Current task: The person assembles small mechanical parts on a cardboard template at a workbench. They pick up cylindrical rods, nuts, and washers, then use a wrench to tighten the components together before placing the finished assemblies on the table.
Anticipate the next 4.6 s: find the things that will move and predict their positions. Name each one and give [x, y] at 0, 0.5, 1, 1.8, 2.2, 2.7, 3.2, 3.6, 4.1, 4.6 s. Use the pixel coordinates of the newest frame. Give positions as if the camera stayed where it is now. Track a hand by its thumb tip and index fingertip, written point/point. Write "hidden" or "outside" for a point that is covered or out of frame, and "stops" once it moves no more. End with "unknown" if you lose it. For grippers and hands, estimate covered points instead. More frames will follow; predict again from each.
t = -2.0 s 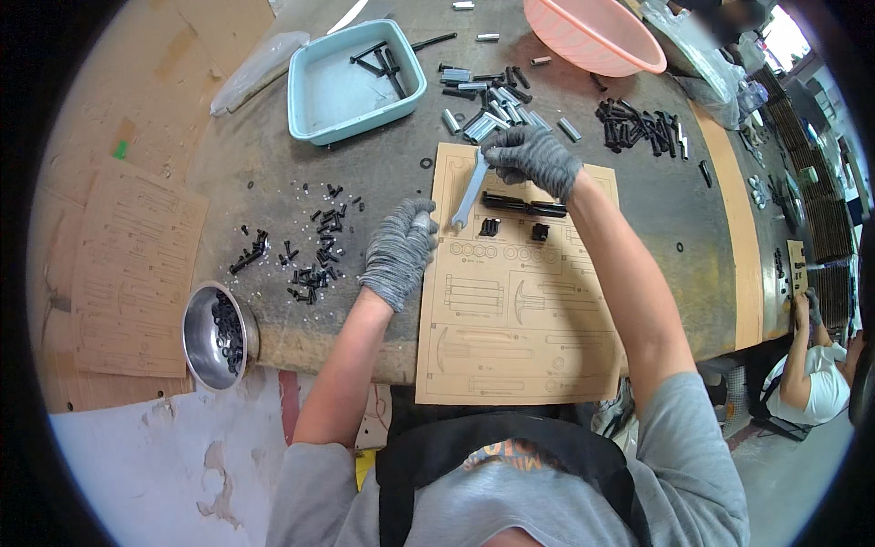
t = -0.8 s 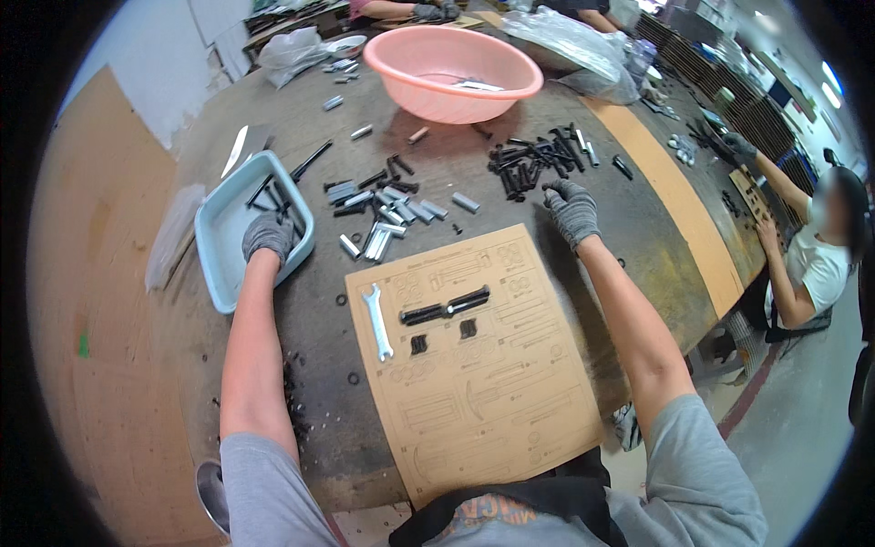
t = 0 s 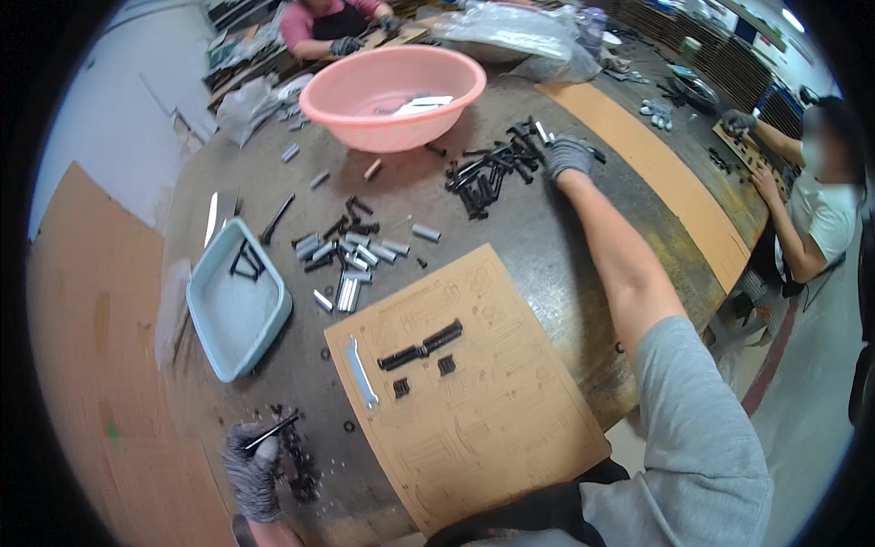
long black bolt: [271, 432] [369, 454] [392, 475] [531, 444] [540, 432] stops
long silver metal sleeve: [552, 138] [475, 389] [445, 475] [440, 474] [437, 473] [452, 471] stops
left hand: [272, 432]/[262, 428] [366, 460]/[359, 452] [392, 483]/[385, 474] [499, 464]/[488, 449] [508, 444]/[497, 440] [356, 383]/[350, 376] [345, 387]/[342, 386] [345, 387]/[342, 386] [360, 373]/[355, 367] [358, 365]/[355, 362]
right hand: [542, 139]/[553, 141] [509, 368]/[500, 350] [480, 464]/[461, 460] [539, 441]/[531, 424] [567, 419]/[567, 407] [470, 291]/[468, 276] [520, 139]/[528, 132] [544, 153]/[553, 149] [512, 155]/[508, 150] [539, 127]/[538, 107]

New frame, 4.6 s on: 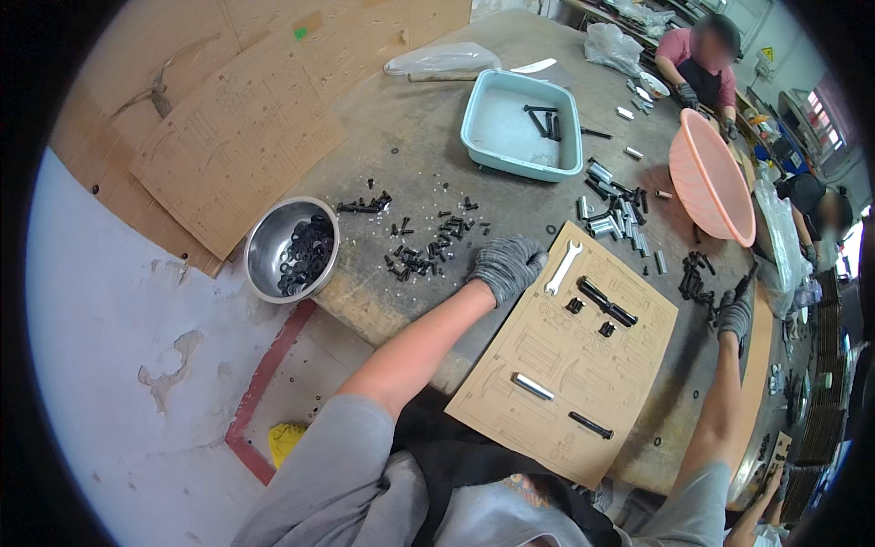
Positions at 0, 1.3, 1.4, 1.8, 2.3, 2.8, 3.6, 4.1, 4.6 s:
black anchor-shaped bolt: [744, 286] [712, 443] [704, 437] [694, 422] [690, 425] [689, 413] [685, 438] [676, 445] [699, 424]
black anchor-shaped bolt: hidden [668, 449] [660, 444] [643, 434] [638, 447] [649, 419] hidden hidden hidden
handful of small black screws: hidden hidden [429, 190] [410, 184] [393, 185] [474, 140] hidden hidden hidden
left hand: [543, 258]/[534, 254] [442, 181]/[440, 187] [430, 172]/[430, 182] [410, 164]/[411, 163] [388, 165]/[383, 178] [476, 124]/[473, 123] [591, 74]/[594, 69] [596, 50]/[605, 60] [646, 55]/[645, 69]
right hand: [735, 289]/[745, 280] [683, 451]/[679, 444] [677, 446]/[672, 440] [662, 435]/[660, 429] [665, 436]/[658, 436] [676, 417]/[669, 423] [671, 441]/[662, 443] [661, 450]/[652, 454] [680, 427]/[675, 428]

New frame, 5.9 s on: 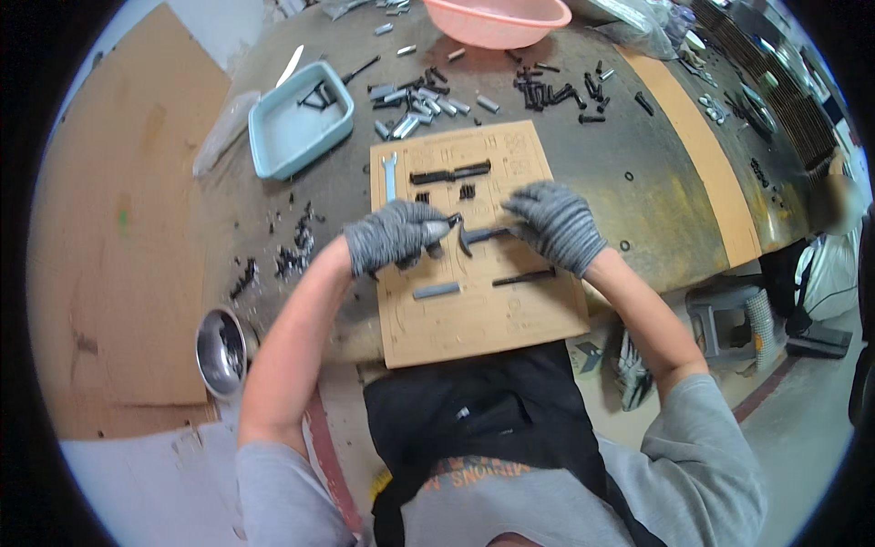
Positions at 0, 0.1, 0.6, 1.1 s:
black anchor-shaped bolt: [437, 224] [421, 255] [457, 257] [441, 309]
left hand: [449, 229]/[451, 225] [465, 236]/[470, 231] [385, 269]/[385, 265] [416, 329]/[409, 301]
right hand: [514, 226]/[507, 207] [497, 236]/[483, 208] [503, 268]/[504, 267] [488, 305]/[489, 295]

